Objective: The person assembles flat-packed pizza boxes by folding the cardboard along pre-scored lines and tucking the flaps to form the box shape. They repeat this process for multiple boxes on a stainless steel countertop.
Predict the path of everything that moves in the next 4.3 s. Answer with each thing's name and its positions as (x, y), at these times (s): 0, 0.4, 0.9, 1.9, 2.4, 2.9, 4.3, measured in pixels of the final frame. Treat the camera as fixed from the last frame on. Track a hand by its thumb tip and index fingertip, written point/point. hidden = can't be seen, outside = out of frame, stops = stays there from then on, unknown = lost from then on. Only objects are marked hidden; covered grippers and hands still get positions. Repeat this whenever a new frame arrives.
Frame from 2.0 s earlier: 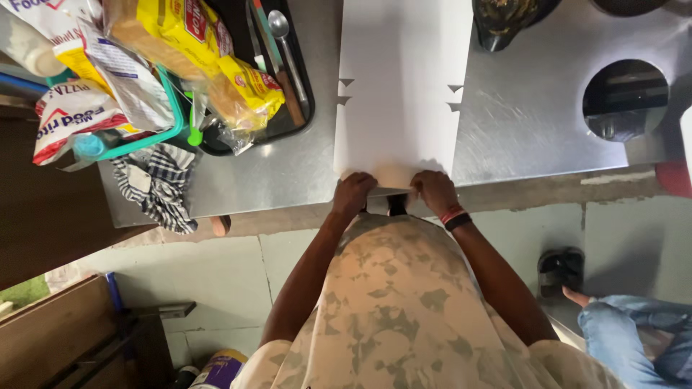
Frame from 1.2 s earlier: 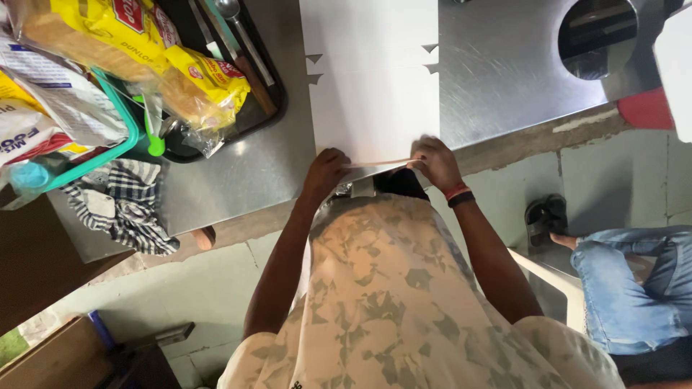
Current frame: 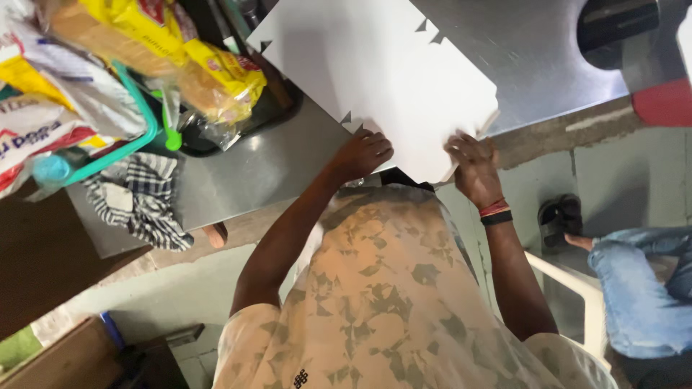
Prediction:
white cardboard pizza box: (381, 76) (387, 65) (385, 54) (387, 61) (382, 66) (376, 70) (392, 94)
left hand: (384, 157)/(389, 151) (401, 148)/(404, 143) (396, 117)/(398, 110) (387, 129)/(387, 128) (411, 165)/(426, 121) (407, 171)/(424, 111) (427, 177)/(444, 112)
right hand: (462, 163)/(446, 150) (423, 161)/(423, 152) (437, 144)/(440, 134) (421, 170)/(436, 163) (442, 107)/(459, 96) (429, 112)/(434, 99) (457, 86)/(456, 89)

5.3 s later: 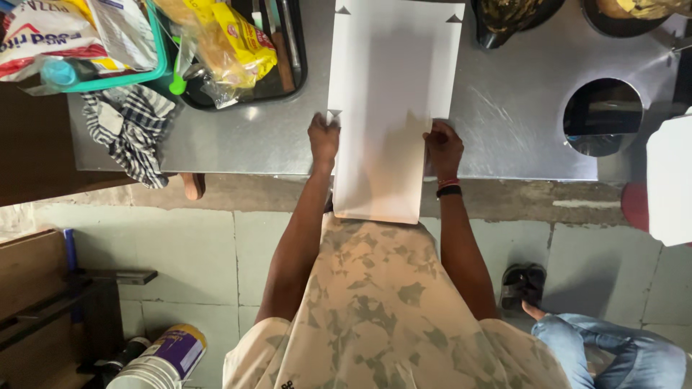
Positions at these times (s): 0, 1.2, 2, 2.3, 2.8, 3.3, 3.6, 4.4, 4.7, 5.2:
white cardboard pizza box: (389, 110) (386, 113) (415, 130) (401, 106) (417, 110) (403, 108) (406, 110) (396, 109) (399, 106) (400, 111)
left hand: (336, 118)/(321, 111) (342, 133)/(345, 119) (431, 187)/(446, 162) (402, 171)/(420, 155) (417, 170)/(415, 168) (410, 159)/(416, 141) (407, 157)/(419, 126) (400, 157)/(414, 128) (401, 155)/(417, 124) (405, 159)/(443, 112)
right hand: (427, 133)/(436, 125) (444, 109)/(460, 103) (418, 200)/(413, 197) (421, 192)/(422, 197) (466, 184)/(464, 178) (452, 169)/(455, 151) (423, 173)/(452, 128) (429, 179)/(453, 132) (463, 179)/(481, 132) (460, 83)/(470, 62)

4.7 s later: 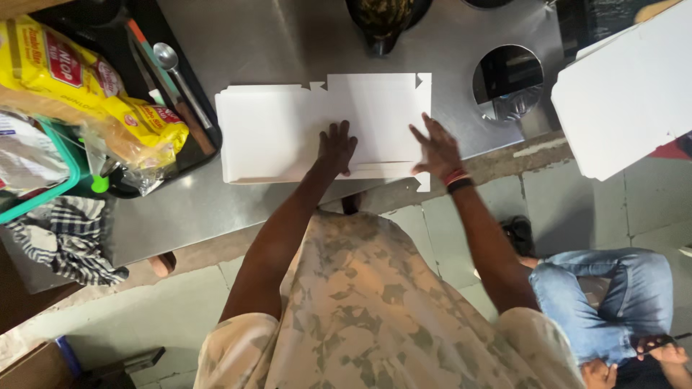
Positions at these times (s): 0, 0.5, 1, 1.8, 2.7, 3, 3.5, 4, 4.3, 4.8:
white cardboard pizza box: (324, 130) (328, 134) (326, 133) (326, 138) (318, 158) (317, 153) (312, 151) (318, 145) stops
left hand: (345, 173)/(349, 140) (349, 177)/(365, 122) (348, 175)/(364, 120) (363, 152)/(349, 101) (369, 181)/(399, 146) (380, 151)/(411, 127) (371, 177)/(403, 128) (389, 193)/(399, 153) (385, 196)/(406, 153) (386, 196)/(406, 152)
right hand: (409, 176)/(407, 128) (373, 88)/(374, 67) (370, 84)/(364, 79) (375, 120)/(372, 100) (408, 146)/(418, 143) (405, 150)/(417, 141) (400, 155)/(403, 141) (418, 177)/(416, 170) (402, 180)/(406, 169) (423, 112)/(423, 99)

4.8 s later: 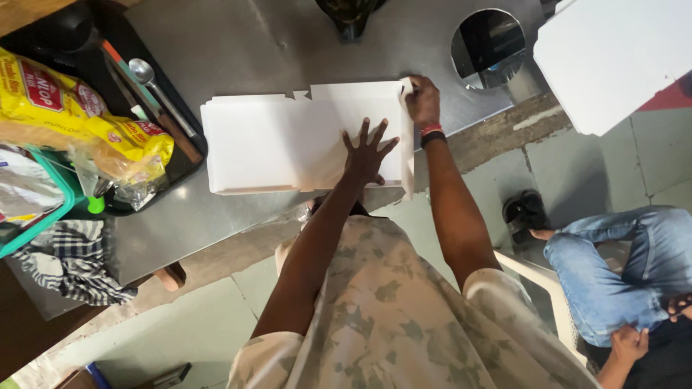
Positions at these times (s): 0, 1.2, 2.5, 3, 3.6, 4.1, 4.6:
left hand: (382, 186)/(397, 139) (383, 185)/(396, 138) (383, 183)/(397, 143) (393, 175)/(388, 160) (372, 169)/(374, 169) (378, 169)/(380, 168) (388, 170)/(388, 158)
right hand: (411, 95)/(409, 81) (410, 203)/(406, 186) (408, 182)/(413, 187) (409, 177)/(419, 185) (416, 173)/(416, 172) (411, 175)/(410, 172) (414, 164)/(416, 165)

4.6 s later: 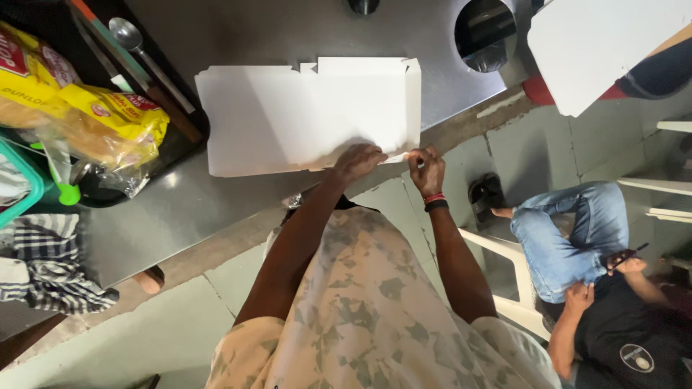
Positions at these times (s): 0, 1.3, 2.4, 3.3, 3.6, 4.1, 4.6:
white cardboard pizza box: (311, 117) (311, 117) (311, 88) (276, 113) (277, 113) (290, 98) (299, 97)
left hand: (387, 159)/(388, 147) (382, 166)/(387, 158) (337, 187)/(333, 180) (363, 144)/(363, 143) (357, 140)/(353, 142) (363, 143)/(357, 140) (368, 147)/(365, 149)
right hand: (412, 153)/(413, 154) (401, 164)/(401, 161) (397, 189)/(396, 187) (380, 168)/(383, 173) (385, 164)/(380, 167) (378, 167)/(378, 166) (378, 165)/(381, 166)

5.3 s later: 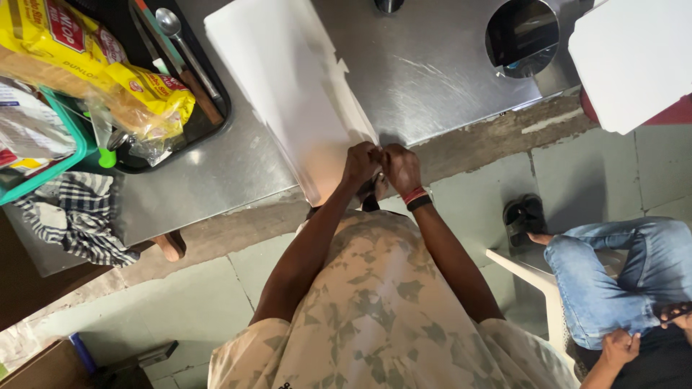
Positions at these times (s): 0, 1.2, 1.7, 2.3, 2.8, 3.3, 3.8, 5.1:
white cardboard pizza box: (297, 95) (313, 98) (313, 106) (310, 110) (315, 111) (312, 110) (321, 107) (320, 109)
left hand: (378, 153)/(373, 153) (350, 143)/(348, 142) (353, 136)/(348, 139) (356, 136)/(351, 138) (346, 136)/(350, 142) (352, 138)/(354, 136) (273, 133)/(256, 123) (310, 162)/(304, 167)
right hand: (383, 152)/(384, 155) (363, 90)/(369, 92) (362, 119)/(364, 126) (357, 124)/(360, 125) (362, 129)/(367, 129) (360, 126)/(363, 125) (370, 135)/(378, 130) (357, 82)/(358, 80)

